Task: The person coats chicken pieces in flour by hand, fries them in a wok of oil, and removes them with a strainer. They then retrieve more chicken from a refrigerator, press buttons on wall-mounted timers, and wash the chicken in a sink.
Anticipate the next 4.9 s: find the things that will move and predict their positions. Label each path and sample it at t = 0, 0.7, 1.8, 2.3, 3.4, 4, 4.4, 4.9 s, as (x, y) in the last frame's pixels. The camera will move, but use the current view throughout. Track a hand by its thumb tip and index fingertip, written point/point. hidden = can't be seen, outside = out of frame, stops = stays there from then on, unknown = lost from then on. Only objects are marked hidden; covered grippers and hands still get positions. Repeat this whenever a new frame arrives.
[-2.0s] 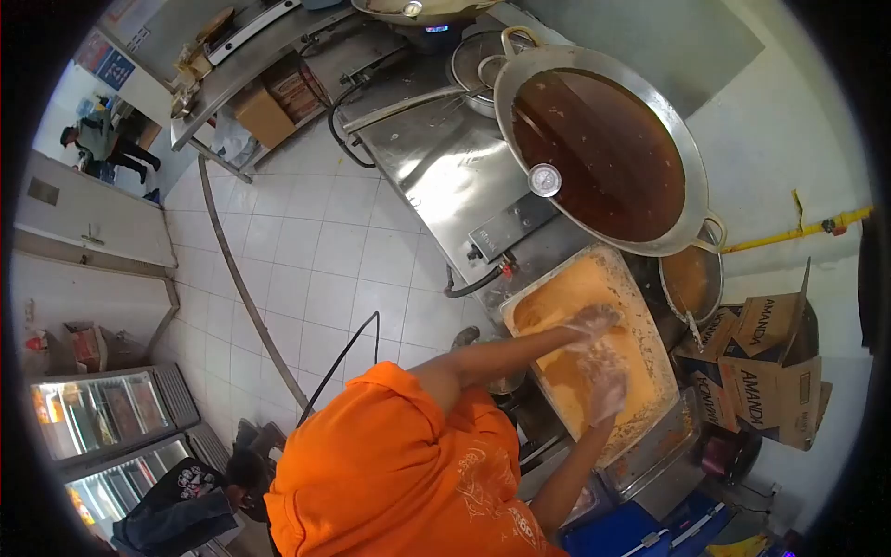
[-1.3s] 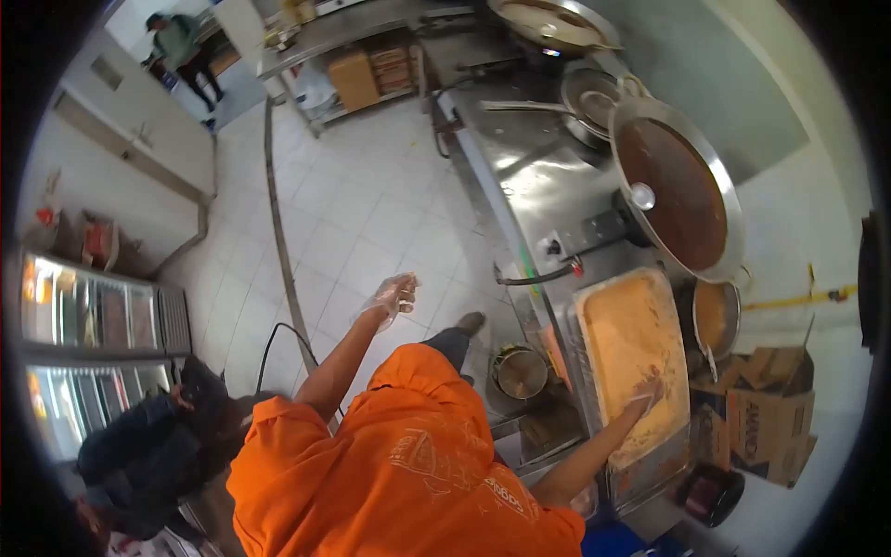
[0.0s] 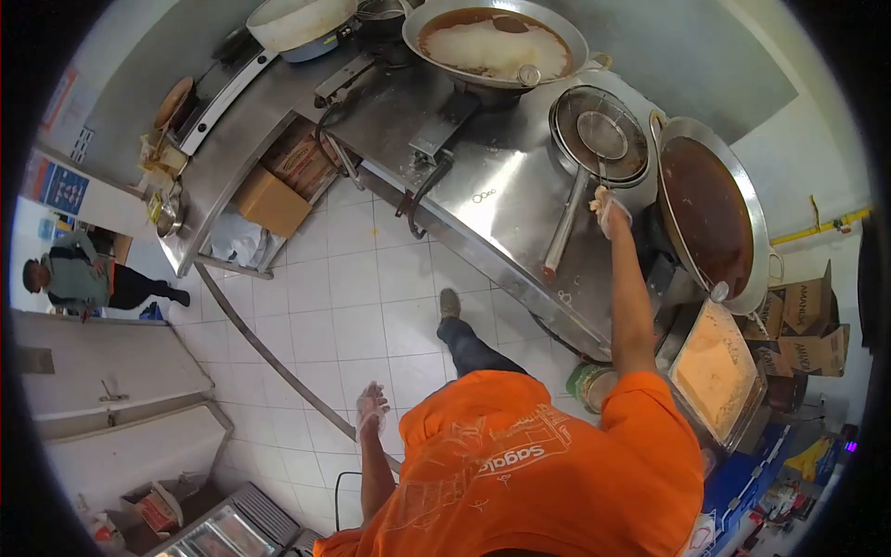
small wire-handled mesh skimmer: (603, 135) (566, 6) (457, 39) (614, 72) (605, 150) stops
left hand: (373, 378)/(381, 383) (339, 296)/(345, 305) (322, 306)/(330, 315) (337, 315)/(335, 320) (347, 218)/(346, 222) (321, 318)/(326, 309) (308, 346)/(322, 354) (373, 405)/(366, 401)
right hand: (601, 185)/(595, 194) (618, 54)/(624, 57) (558, 74)/(560, 72) (640, 174)/(650, 161) (621, 222)/(613, 225) (609, 315)/(599, 314) (610, 206)/(601, 193) (608, 233)/(585, 221)

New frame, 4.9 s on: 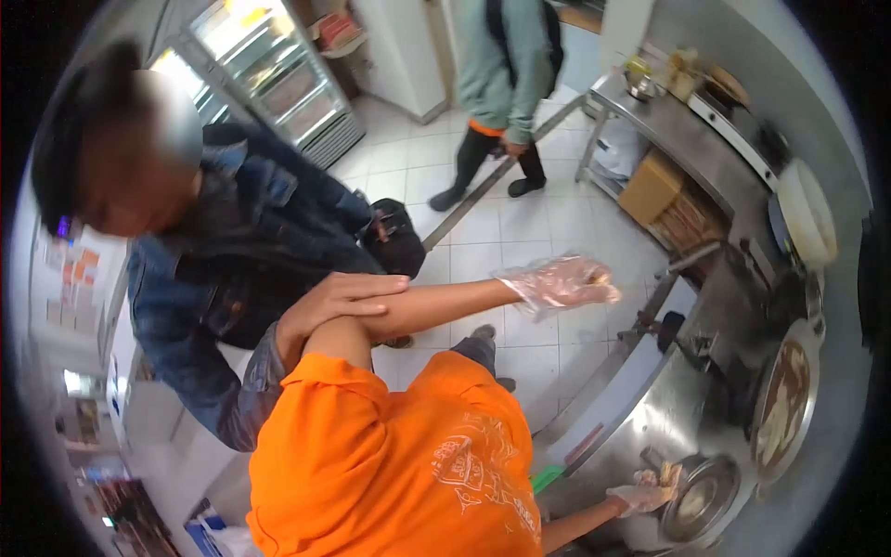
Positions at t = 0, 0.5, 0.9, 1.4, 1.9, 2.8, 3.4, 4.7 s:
small wire-handled mesh skimmer: (695, 501) (695, 501) (695, 501) (706, 488) (787, 466) (789, 392) (800, 417) (702, 491)
left hand: (611, 291)/(597, 282) (549, 316)/(540, 322) (522, 325)/(514, 331) (507, 300)/(494, 300) (564, 286)/(562, 278) (620, 251)/(609, 248) (641, 268)/(633, 261) (598, 308)/(589, 299)
right hand: (676, 484)/(679, 467) (643, 509)/(645, 497) (661, 500)/(658, 488) (668, 486)/(662, 482) (744, 490)/(739, 493) (785, 418)/(784, 428) (781, 446)/(780, 451) (477, 439)/(470, 457)

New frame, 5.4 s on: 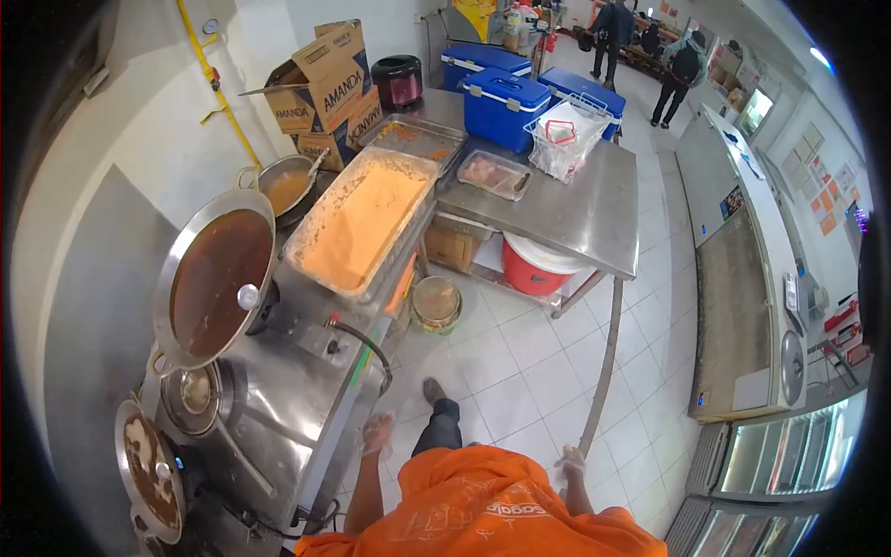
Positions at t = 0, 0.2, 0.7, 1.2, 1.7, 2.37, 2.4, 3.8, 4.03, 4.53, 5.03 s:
flour-coated chicken piece: hidden hidden hidden (400, 189) (402, 211) (389, 199) (388, 199) (374, 227) stops
left hand: (391, 416)/(383, 419) (400, 331)/(396, 341) (363, 251)/(361, 255) (361, 229)/(359, 241) (396, 215)/(392, 214) (386, 205)/(381, 212) (385, 204)/(380, 212) (375, 212)/(373, 215) (376, 218)/(373, 220) (378, 228)/(372, 233) (381, 227)/(375, 233)
right hand: (568, 444)/(566, 447) (558, 399)/(559, 400) (503, 283)/(503, 267) (402, 190)/(398, 185) (401, 202)/(404, 207) (391, 186)/(389, 185) (390, 185)/(389, 184) (382, 232)/(375, 231) (378, 219)/(377, 219) (385, 219)/(376, 218) (386, 218)/(381, 215)

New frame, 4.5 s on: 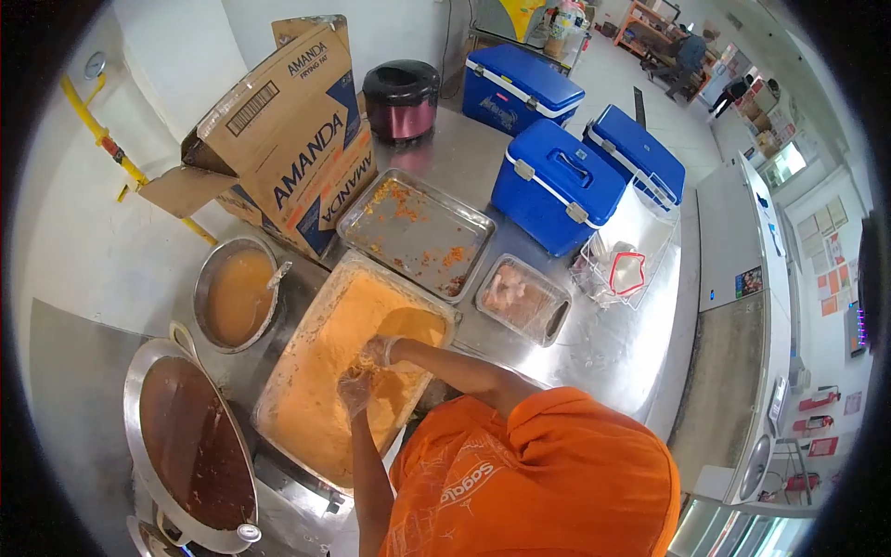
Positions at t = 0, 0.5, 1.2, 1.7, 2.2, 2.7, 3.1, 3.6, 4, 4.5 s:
flour-coated chicken piece: (363, 365) (366, 364) (374, 370) stops
left hand: (367, 368)/(360, 371) (371, 367)/(364, 373) (364, 390)/(362, 375) (369, 377)/(368, 370) (369, 377)/(368, 374) (367, 375)/(368, 372) (365, 373)/(363, 364) (364, 369)/(367, 364) (370, 377)/(373, 371) (375, 381)/(374, 370)
right hand: (376, 360)/(364, 351) (377, 359)/(370, 350) (390, 359)/(384, 353) (398, 359)/(384, 348) (398, 352)/(393, 347) (403, 350)/(406, 347) (401, 354)/(406, 350) (399, 352)/(406, 348) (402, 358)/(406, 350) (400, 362)/(396, 350)

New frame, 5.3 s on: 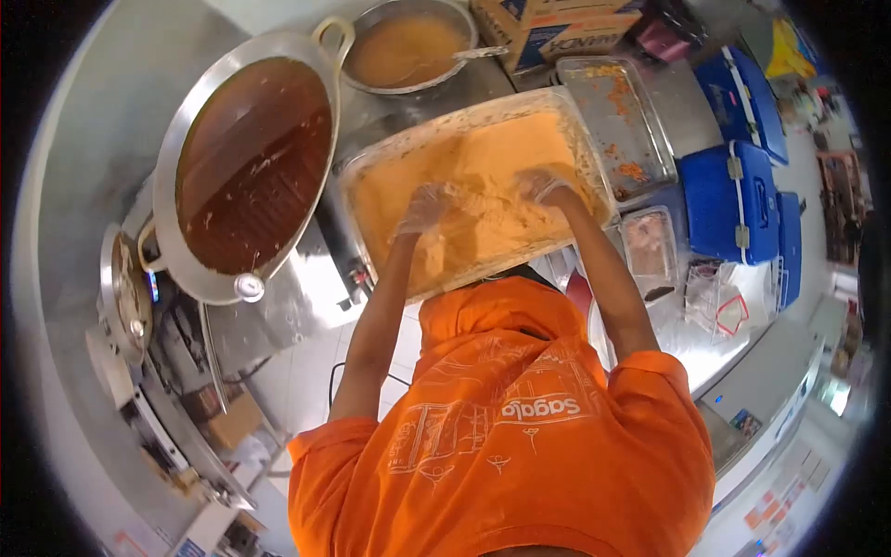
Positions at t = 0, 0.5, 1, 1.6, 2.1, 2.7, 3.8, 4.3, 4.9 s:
left hand: (446, 196)/(445, 187) (462, 204)/(462, 197) (462, 217)/(467, 209) (471, 214)/(474, 207) (474, 216)/(477, 209) (467, 218)/(468, 216) (460, 221)/(459, 213) (457, 200)/(453, 188) (476, 229)/(474, 217)
right hand: (519, 195)/(515, 177) (492, 197)/(485, 191) (491, 201)/(488, 196) (484, 203)/(484, 201) (491, 204)/(493, 200) (498, 205)/(496, 197) (505, 209)/(495, 194) (488, 192)/(486, 179) (511, 212)/(514, 211)

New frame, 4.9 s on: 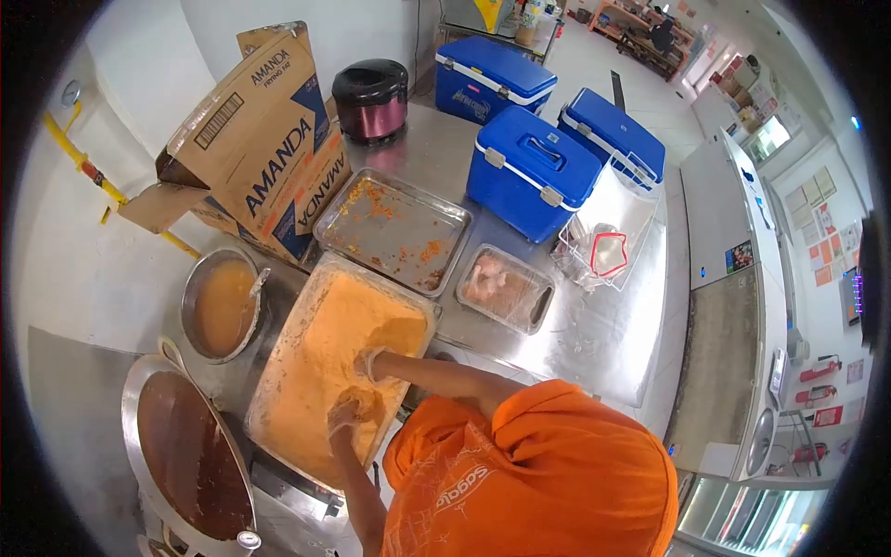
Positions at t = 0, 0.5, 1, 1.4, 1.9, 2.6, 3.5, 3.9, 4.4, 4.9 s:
left hand: (360, 402)/(354, 394) (365, 407)/(359, 397) (353, 396)/(348, 393) (355, 389)/(347, 385) (358, 391)/(349, 392) (362, 392)/(355, 392) (355, 396)/(353, 394) (342, 406)/(336, 401) (345, 403)/(346, 408) (349, 392)/(343, 396)
right hand: (372, 371)/(374, 368) (373, 373)/(372, 365) (370, 372)/(361, 360) (385, 371)/(389, 369) (372, 361)/(378, 360) (369, 348)/(371, 343) (362, 361)/(352, 356) (365, 355)/(361, 352) (353, 382)/(353, 379) (363, 374)/(352, 363)

